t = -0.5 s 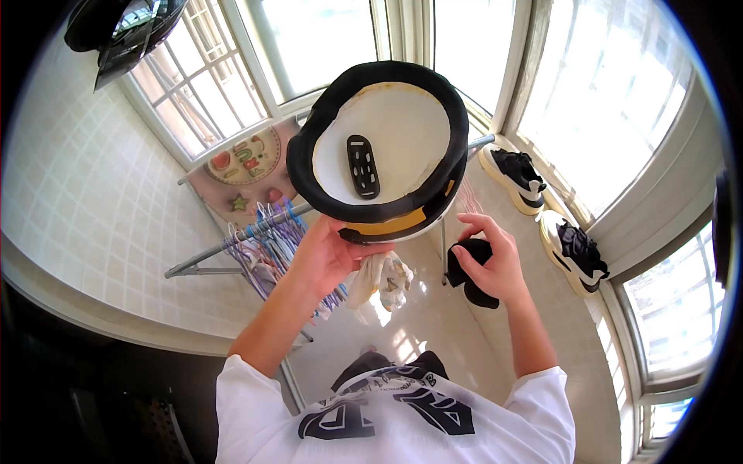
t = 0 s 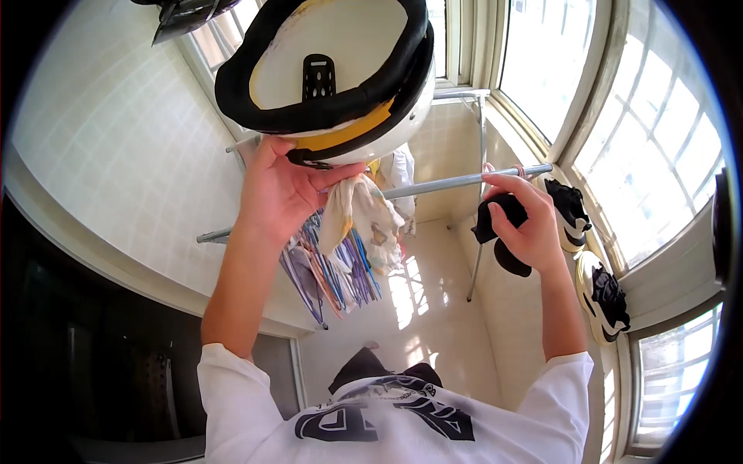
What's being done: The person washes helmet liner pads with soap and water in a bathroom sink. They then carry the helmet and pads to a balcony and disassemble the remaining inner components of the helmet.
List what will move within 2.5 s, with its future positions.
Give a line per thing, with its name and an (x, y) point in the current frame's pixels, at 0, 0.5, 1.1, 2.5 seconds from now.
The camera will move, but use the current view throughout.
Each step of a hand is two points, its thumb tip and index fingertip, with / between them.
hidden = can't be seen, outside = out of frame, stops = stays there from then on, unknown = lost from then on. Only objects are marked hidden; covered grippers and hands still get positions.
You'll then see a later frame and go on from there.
white helmet shell with visor: (354, 133) (245, 101) (241, 131) (220, 127)
white foam helmet liner with black rim: (325, 58) (232, 63) (236, 93) (271, 100)
black helmet pads: (505, 232) (357, 141) (273, 124) (301, 106)
white patterned cloth: (361, 218) (265, 164) (256, 163) (245, 163)
left hand: (289, 131)/(333, 118) (222, 111)/(241, 104) (237, 127)/(241, 126) (212, 154)/(224, 149)
right hand: (499, 205)/(490, 180) (336, 130)/(337, 109) (248, 125)/(244, 112) (283, 111)/(282, 108)

